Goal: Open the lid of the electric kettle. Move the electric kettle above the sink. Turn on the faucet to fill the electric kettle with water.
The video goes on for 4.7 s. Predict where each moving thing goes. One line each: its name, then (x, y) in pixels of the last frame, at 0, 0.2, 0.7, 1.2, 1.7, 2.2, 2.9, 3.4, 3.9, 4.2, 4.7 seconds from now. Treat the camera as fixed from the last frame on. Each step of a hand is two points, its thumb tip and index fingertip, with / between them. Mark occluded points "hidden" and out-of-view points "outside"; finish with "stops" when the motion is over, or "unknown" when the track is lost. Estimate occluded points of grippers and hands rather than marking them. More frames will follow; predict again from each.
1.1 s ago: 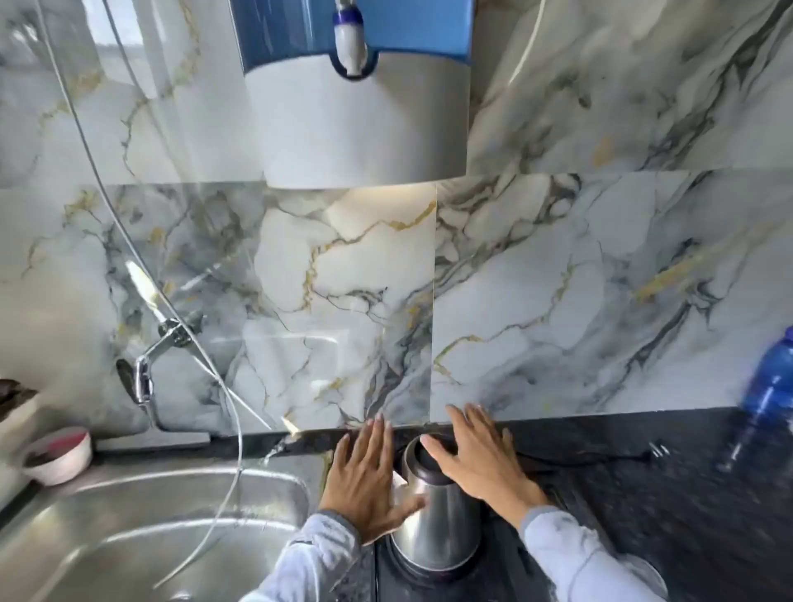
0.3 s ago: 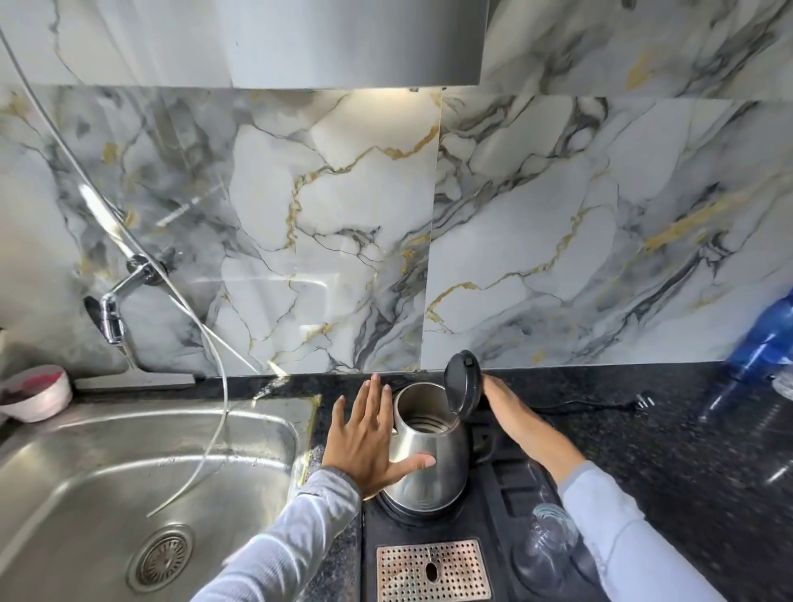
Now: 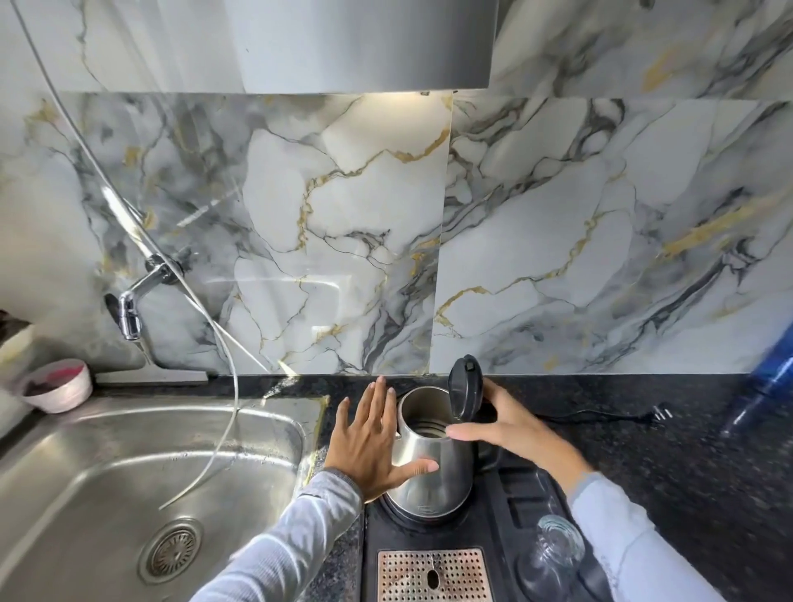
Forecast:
stainless steel electric kettle with black lid: (434, 457) (435, 457) (427, 454) (235, 442) (56, 448) (86, 403) (124, 394) (124, 387) (116, 389) (108, 386) (104, 386)
left hand: (435, 464)/(389, 388) (436, 465)/(389, 388) (424, 468)/(378, 392) (251, 451)/(223, 372) (75, 454)/(70, 394) (104, 414)/(101, 370) (142, 332)/(120, 345) (105, 351)/(115, 320) (121, 394)/(117, 361) stops
right hand: (446, 436)/(445, 393) (436, 412)/(461, 405) (428, 404)/(462, 408) (273, 384)/(319, 394) (109, 397)/(150, 403) (129, 366)/(157, 373) (152, 365)/(176, 365) (150, 353)/(184, 360) (143, 357)/(175, 360) (138, 358)/(164, 358) (133, 356)/(160, 358)

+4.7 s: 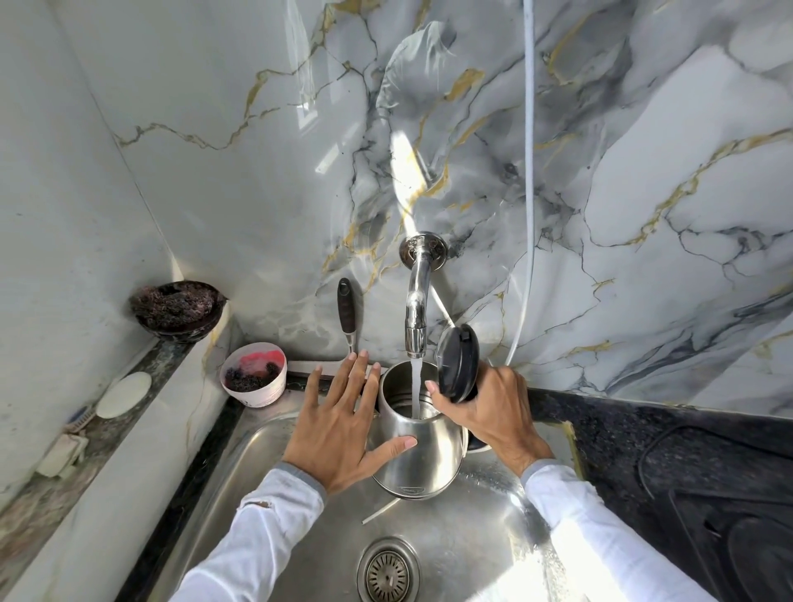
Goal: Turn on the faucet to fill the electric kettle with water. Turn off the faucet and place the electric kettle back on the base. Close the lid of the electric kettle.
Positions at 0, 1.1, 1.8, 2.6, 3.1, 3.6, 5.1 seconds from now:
stainless steel electric kettle with black lid: (420, 434) (417, 436) (416, 437) (417, 436) (435, 465) (638, 567) outside
left hand: (411, 440)/(369, 373) (410, 442)/(369, 376) (404, 390)/(377, 346) (421, 335)/(397, 329) (426, 477)/(376, 401) (635, 593)/(559, 438) outside
right hand: (428, 385)/(458, 389) (427, 387)/(459, 390) (429, 388)/(460, 390) (431, 387)/(461, 391) (445, 412)/(484, 419) (660, 503)/(710, 521) outside

